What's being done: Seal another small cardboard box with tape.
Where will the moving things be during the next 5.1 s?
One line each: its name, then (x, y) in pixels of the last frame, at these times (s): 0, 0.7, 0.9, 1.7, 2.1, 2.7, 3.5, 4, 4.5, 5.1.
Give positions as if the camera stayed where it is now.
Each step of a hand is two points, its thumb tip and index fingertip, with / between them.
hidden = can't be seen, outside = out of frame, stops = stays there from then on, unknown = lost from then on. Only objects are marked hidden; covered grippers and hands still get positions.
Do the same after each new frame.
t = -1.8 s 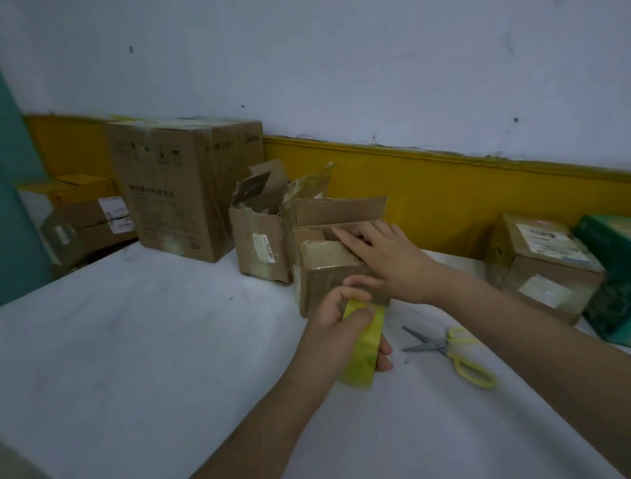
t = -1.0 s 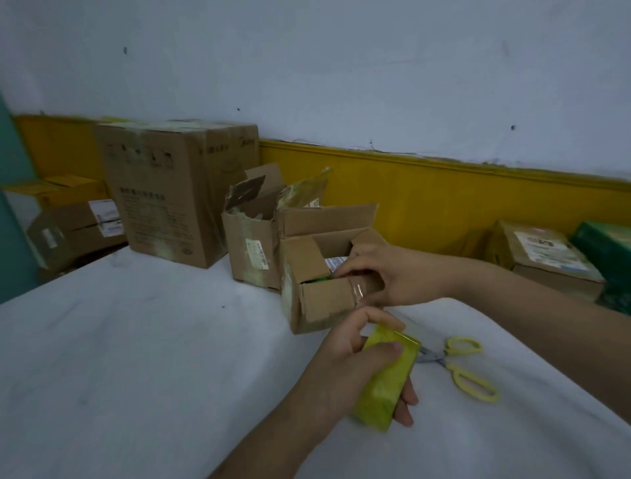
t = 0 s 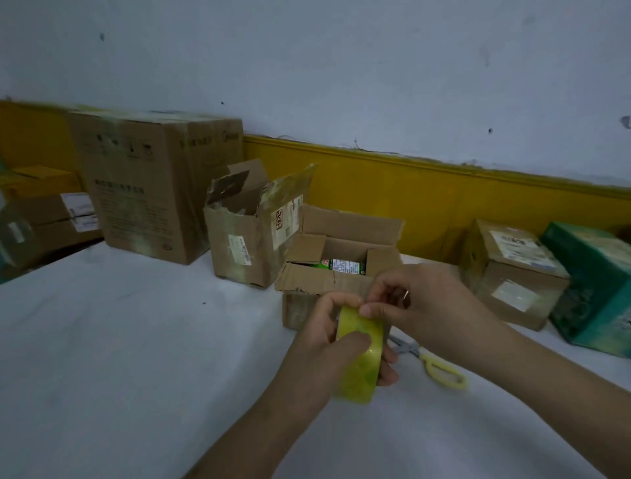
small brown cardboard box: (337, 277) (337, 277) (337, 277) (325, 286) (328, 283) (342, 278) (366, 276) stops
yellowish roll of packing tape: (359, 356) (327, 355) (326, 358) (287, 357) (291, 343) (304, 331) (350, 328) (353, 328) (355, 341) (356, 341)
yellow-handled scissors: (420, 355) (420, 355) (420, 355) (420, 355) (420, 355) (420, 355) (431, 356) (479, 316) (359, 265) (472, 335)
left hand: (372, 342)/(371, 311) (356, 305)/(340, 281) (357, 295)/(356, 302) (311, 306)/(310, 294) (312, 298)/(319, 283) (323, 297)/(321, 274) (364, 303)/(356, 275) (366, 302)/(365, 283) (372, 302)/(375, 297) (372, 300)/(373, 291)
right hand: (356, 308)/(368, 308) (337, 281)/(351, 295) (351, 242)/(365, 257) (319, 246)/(326, 268) (311, 253)/(331, 266) (314, 231)/(328, 238) (426, 368)/(448, 359) (461, 367)/(473, 319) (360, 276)/(364, 267) (461, 355)/(484, 343)

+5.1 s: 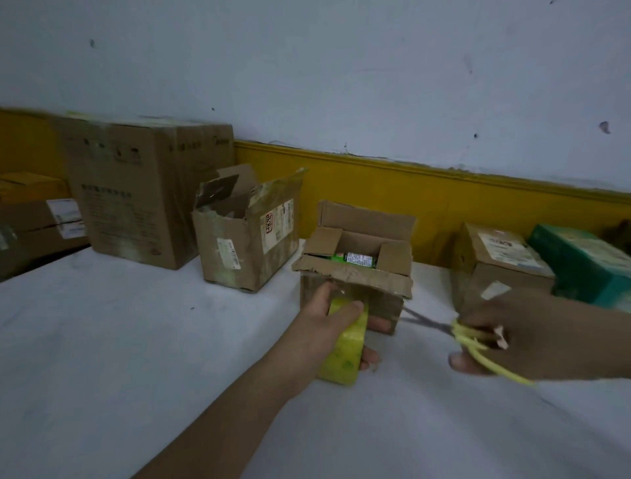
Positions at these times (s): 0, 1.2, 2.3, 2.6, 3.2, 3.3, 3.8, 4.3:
small brown cardboard box: (357, 277) (357, 277) (350, 280) (350, 277) (357, 282) (354, 285) (357, 318) (372, 296)
yellowish roll of packing tape: (345, 343) (343, 347) (329, 343) (326, 342) (322, 340) (322, 339) (357, 246) (375, 243)
yellow-handled scissors: (457, 333) (384, 297) (440, 390) stops
left hand: (360, 301)/(362, 292) (360, 307)/(357, 305) (342, 303)/(340, 299) (340, 304)/(337, 299) (334, 304)/(334, 299) (335, 303)/(333, 298) (381, 181)/(393, 190) (418, 214)/(413, 240)
right hand: (448, 354)/(472, 342) (370, 315)/(429, 329) (369, 256)/(390, 268) (339, 248)/(346, 242) (346, 241)/(348, 223) (345, 248)/(347, 249) (365, 265)/(352, 268) (433, 179)/(424, 230)

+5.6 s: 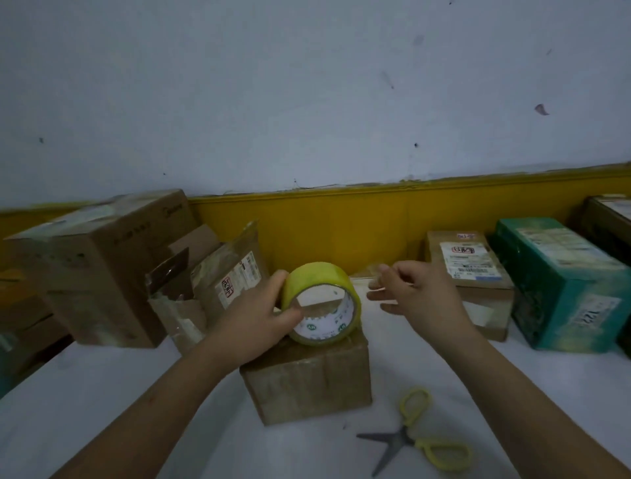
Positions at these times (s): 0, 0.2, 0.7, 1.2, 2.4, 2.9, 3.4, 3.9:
small brown cardboard box: (310, 370) (310, 370) (310, 370) (310, 370) (324, 339) (334, 292) stops
yellowish roll of packing tape: (320, 304) (325, 302) (298, 308) (301, 306) (261, 392) (336, 366) (336, 364) (334, 372)
yellow-handled scissors: (408, 438) (408, 438) (408, 438) (408, 438) (408, 438) (410, 441) (404, 337) (314, 283)
left hand: (307, 304)/(295, 300) (311, 306)/(305, 306) (283, 292)/(287, 275) (286, 297)/(293, 266) (287, 358)/(280, 320) (322, 329)/(318, 322) (337, 339)/(328, 324) (336, 327)/(331, 322)
right hand: (380, 263)/(377, 290) (383, 284)/(376, 306) (377, 298)/(368, 315) (364, 307)/(384, 325) (274, 319)/(282, 279) (432, 441)/(412, 409) (406, 365)/(412, 339) (313, 300)/(319, 269)

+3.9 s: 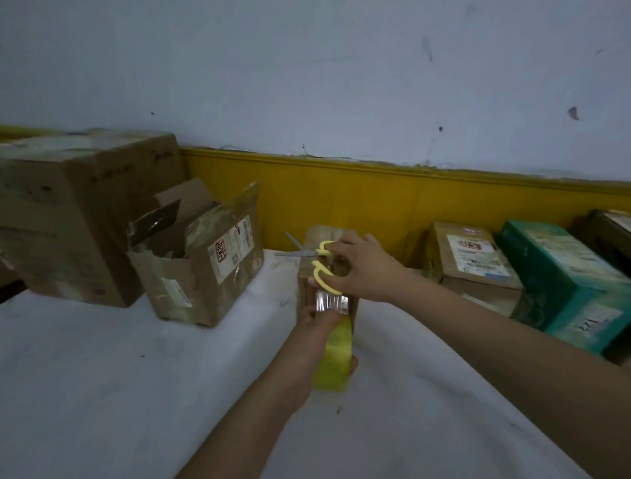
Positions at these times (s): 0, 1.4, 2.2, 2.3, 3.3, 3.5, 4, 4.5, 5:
yellowish roll of packing tape: (335, 354) (323, 370) outside outside outside stops
yellow-handled scissors: (318, 259) (430, 388) (388, 412) stops
left hand: (341, 307)/(334, 301) (337, 323)/(336, 319) outside outside outside outside (273, 347)/(289, 325) (273, 295)/(290, 280) (296, 304)/(298, 274)
right hand: (317, 276)/(324, 244) (440, 428)/(442, 384) outside outside outside outside (305, 291)/(315, 258) (318, 307)/(323, 276) (324, 308)/(319, 286)

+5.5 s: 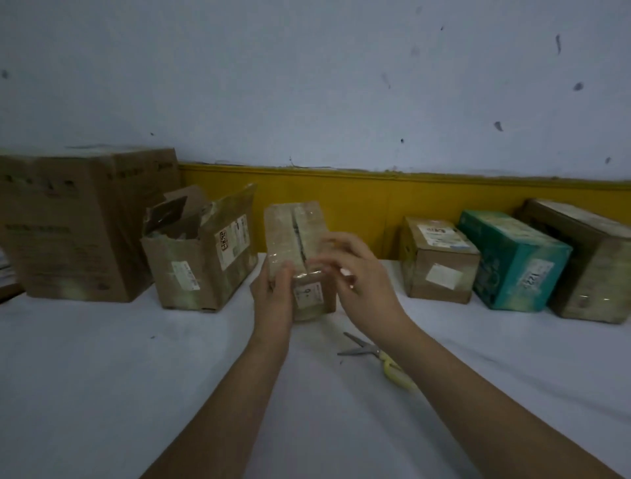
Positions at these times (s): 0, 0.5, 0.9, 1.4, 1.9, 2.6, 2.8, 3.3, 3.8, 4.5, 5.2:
small brown cardboard box: (300, 261) (350, 269) (357, 261) (332, 275) (294, 326) (294, 326) (294, 326) (294, 326) (294, 326) (323, 313) (369, 262)
yellowish roll of packing tape: outside outside outside outside outside outside outside (155, 280) (206, 326) (254, 288) (271, 221)
left hand: (291, 262)/(293, 251) (353, 279)/(333, 248) (354, 274)/(324, 240) (330, 258)/(325, 256) outside outside (204, 383)/(177, 384) (161, 259)/(220, 218) (203, 310)/(242, 269) (242, 301)/(258, 251) (248, 233)/(240, 196)
right hand: (323, 267)/(311, 254) (362, 306)/(382, 245) (365, 284)/(405, 234) (359, 272)/(348, 277) (280, 329)/(278, 312) outside (205, 386)/(208, 375) (336, 236)/(334, 242) (332, 285)/(329, 295) (291, 274)/(314, 240) (383, 254)/(363, 260)

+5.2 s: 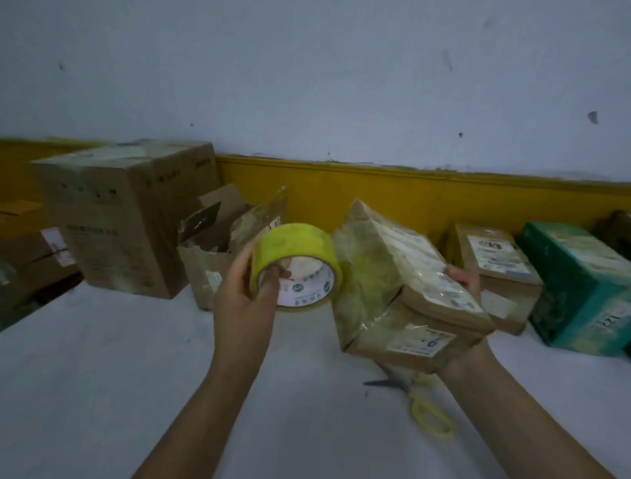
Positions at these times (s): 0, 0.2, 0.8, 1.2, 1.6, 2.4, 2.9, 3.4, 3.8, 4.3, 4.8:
small brown cardboard box: (406, 291) (361, 285) (334, 322) (356, 327) (378, 296) (346, 289) (347, 309) (380, 286) (385, 278) stops
yellowish roll of packing tape: (296, 267) (266, 243) (281, 266) (324, 272) (359, 233) (293, 231) (270, 268) (344, 320) (350, 322) (368, 314) (371, 315)
yellow-handled scissors: (411, 389) (411, 389) (411, 389) (411, 389) (411, 389) (411, 389) (411, 389) (411, 389) (435, 387) (488, 418) (481, 359)
left hand: (274, 263)/(266, 227) (302, 248)/(327, 244) (274, 266)/(283, 269) (324, 288)/(327, 283) (342, 242)/(341, 241) (303, 240)/(320, 239) (259, 264)/(268, 261) (342, 335)/(326, 329) (365, 286)/(356, 281) (384, 283)/(381, 289) (384, 282)/(384, 289)
right hand: (424, 282)/(400, 285) (394, 263)/(360, 263) (347, 276)/(336, 292) (388, 301)/(366, 310) (399, 239)/(382, 255) (387, 273)/(379, 271) (355, 270)/(351, 289) (378, 235)/(381, 239) (435, 398)/(432, 361) (483, 418)/(484, 400) (471, 383)/(489, 366)

